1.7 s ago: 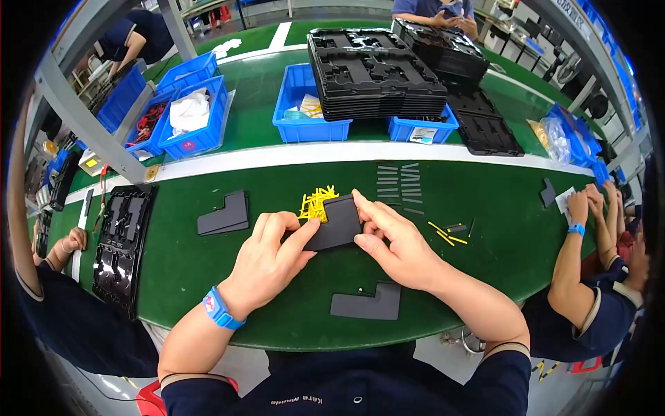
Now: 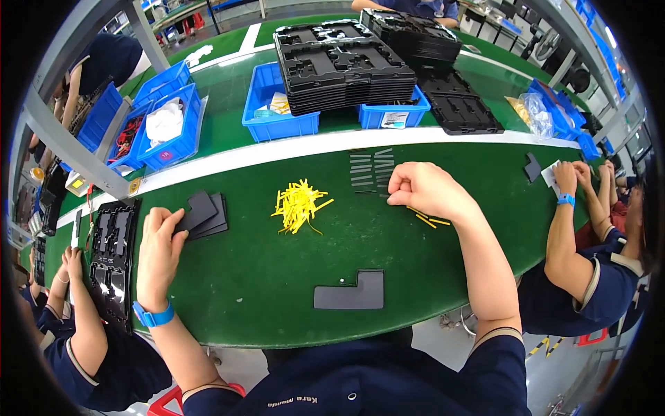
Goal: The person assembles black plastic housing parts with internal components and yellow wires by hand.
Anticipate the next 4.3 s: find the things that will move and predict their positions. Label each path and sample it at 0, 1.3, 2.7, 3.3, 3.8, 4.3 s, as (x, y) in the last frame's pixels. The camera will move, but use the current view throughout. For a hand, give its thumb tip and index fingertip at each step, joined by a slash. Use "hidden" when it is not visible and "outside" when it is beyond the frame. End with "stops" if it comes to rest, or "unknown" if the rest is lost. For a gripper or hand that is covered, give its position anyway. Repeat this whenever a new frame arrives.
black L-shaped plastic housing: (353, 294) (359, 291) (308, 260) (291, 238) (203, 214) (196, 218)
black L-shaped plastic housing: hidden hidden (348, 293) (348, 293) (348, 293) (360, 288)
left hand: (183, 238)/(179, 210) (323, 304)/(340, 273) (271, 272)/(276, 241) (260, 250)/(257, 220) (202, 230)/(186, 208) (348, 308)/(356, 273)
right hand: (394, 199)/(400, 194) (364, 211)/(354, 206) (315, 236)/(321, 241) (343, 217)/(338, 203) (355, 202)/(355, 198) (368, 206)/(367, 201)

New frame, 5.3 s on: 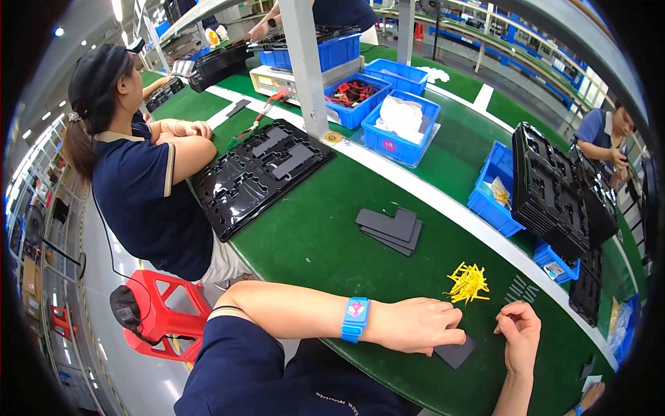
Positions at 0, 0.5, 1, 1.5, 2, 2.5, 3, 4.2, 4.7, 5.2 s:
black L-shaped plastic housing: (455, 350) (460, 336) (461, 344) (461, 344) (461, 344) (476, 304) (476, 303) (464, 328) (433, 226) (388, 216)
left hand: (427, 349)/(458, 338) (414, 340)/(449, 326) (416, 342)/(447, 332) (417, 341)/(449, 332) (421, 337)/(452, 327) (434, 309)/(462, 290) (433, 307)/(461, 289) (427, 322)/(457, 313) (401, 236)/(417, 214) (354, 227)/(377, 193)
right hand: (499, 318)/(503, 313) (493, 308)/(492, 303) (471, 331)/(471, 327) (468, 334)/(471, 331) (469, 327)/(469, 331) (480, 325)/(498, 287) (469, 327)/(496, 286) (479, 309)/(474, 317) (505, 305)/(503, 294) (551, 293)/(549, 287)

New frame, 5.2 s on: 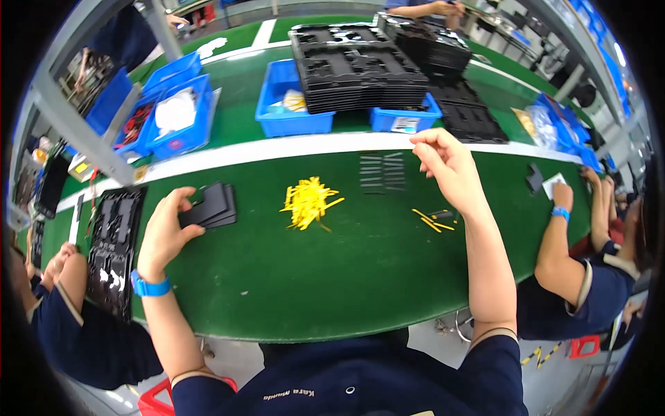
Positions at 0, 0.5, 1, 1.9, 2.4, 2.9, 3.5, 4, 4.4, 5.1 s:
thin dark adhesive strip: hidden (416, 212) (343, 230) (331, 239) (407, 187) (394, 194) (395, 195) hidden hidden hidden
thin dark adhesive strip: hidden hidden hidden hidden hidden hidden (417, 217) (357, 222) (337, 232) (376, 182)
left hand: (197, 234)/(190, 193) (199, 206)/(192, 193) (328, 250)/(328, 240) (308, 239)/(308, 240) (283, 204)/(279, 206) (291, 207)/(281, 211) (294, 214)/(285, 214) (317, 238)/(318, 227) (324, 241)/(324, 236) (293, 214)/(290, 213)
right hand: (416, 148)/(410, 144) (424, 227)/(427, 212) (354, 235)/(356, 227) (347, 236)/(346, 232) (411, 188)/(411, 182) (406, 192)/(407, 187) (422, 220)/(426, 215) (364, 219)/(371, 213) (344, 231)/(352, 226) (383, 188)/(385, 182)

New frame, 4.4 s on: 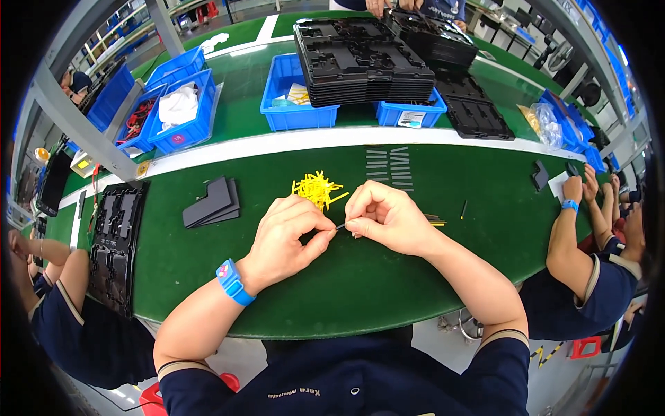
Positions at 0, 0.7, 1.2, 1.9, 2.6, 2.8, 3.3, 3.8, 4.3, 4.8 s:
thin dark adhesive strip: (340, 227) (379, 176) (374, 189) (379, 193) hidden hidden hidden hidden hidden hidden
thin dark adhesive strip: hidden hidden hidden (397, 227) (350, 241) (344, 241) (340, 238) (380, 190) (375, 200) hidden
thin dark adhesive strip: hidden hidden hidden hidden hidden hidden hidden (385, 231) (385, 231) (371, 234)
left hand: (327, 235)/(327, 231) (296, 208)/(292, 208) (296, 205)/(288, 206) (307, 216)/(301, 213) (334, 247)/(339, 239) (331, 245)/(334, 240) (325, 238)/(328, 235) (294, 203)/(291, 202) (302, 209)/(296, 207) (321, 229)/(317, 225)
right hand: (348, 225)/(356, 220) (387, 182)/(389, 176) (384, 192)/(385, 190) (402, 231)/(409, 221) (358, 249)/(364, 236) (352, 244)/(356, 237) (349, 240)/(353, 234) (390, 184)/(393, 180) (385, 206)/(388, 201) (377, 231)/(382, 225)

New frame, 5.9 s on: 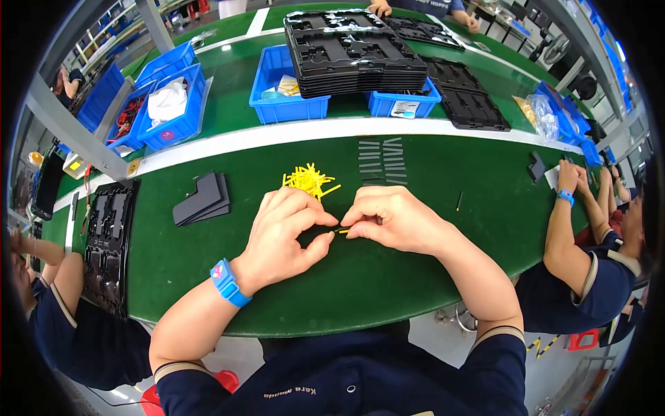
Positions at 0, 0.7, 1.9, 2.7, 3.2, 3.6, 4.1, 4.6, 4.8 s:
thin dark adhesive strip: (341, 229) (319, 256) (319, 256) (325, 220) (319, 230) (378, 170) (370, 196) stops
yellow-backed adhesive strip: (416, 221) (416, 221) (416, 221) (416, 221) (416, 221) (416, 221) (400, 209) (388, 200) (360, 206)
left hand: (325, 234)/(328, 227) (313, 221)/(313, 219) (289, 196)/(293, 190) (310, 226)/(314, 215) (305, 220)/(307, 217) (289, 202)/(288, 203) (293, 202)/(291, 203) (296, 204)/(294, 205) (310, 217)/(309, 215)
right hand: (350, 235)/(348, 225) (355, 223)/(358, 217) (332, 262)/(334, 250) (333, 222)/(333, 212) (330, 233)/(322, 219) (386, 170)/(382, 163) (381, 194)/(380, 191) (393, 209)/(395, 199) (366, 211)/(362, 201)

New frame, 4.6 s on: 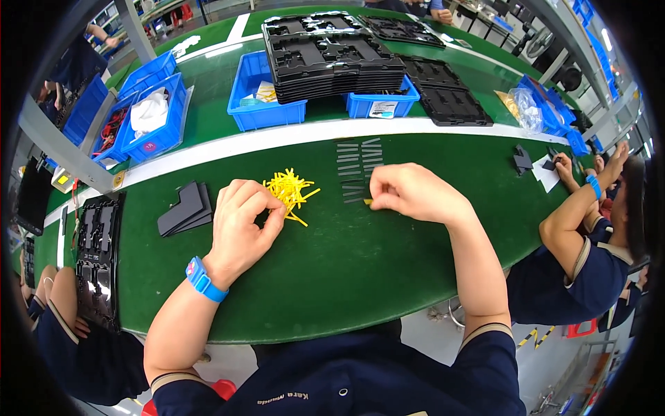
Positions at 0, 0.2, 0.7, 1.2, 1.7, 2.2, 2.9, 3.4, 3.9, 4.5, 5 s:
yellow-backed adhesive strip: (369, 202) (339, 209) (322, 220) (317, 229) (381, 194) (375, 195) (375, 195) (375, 195) (375, 195) (375, 195) hidden
thin dark adhesive strip: (441, 198) (441, 198) (441, 198) (441, 198) (441, 198) (441, 198) (346, 191) (305, 231) (310, 231) (387, 180) (377, 200)
left hand: (278, 210)/(275, 211) (292, 222)/(291, 220) (297, 228)/(297, 222) (303, 232)/(304, 229) (274, 210)/(272, 209) (274, 213)/(270, 214) (289, 225)/(285, 221) (299, 229)/(299, 225) (304, 222)/(302, 221) (267, 202)/(261, 204) (275, 206)/(269, 208)
right hand: (375, 210)/(376, 200) (347, 213)/(342, 204) (334, 217)/(328, 216) (327, 233)/(327, 226) (387, 191)/(388, 185) (450, 198)/(439, 183) (356, 197)/(359, 188) (323, 227)/(324, 221) (335, 216)/(335, 212) (394, 179)/(395, 173) (386, 196)/(387, 190)

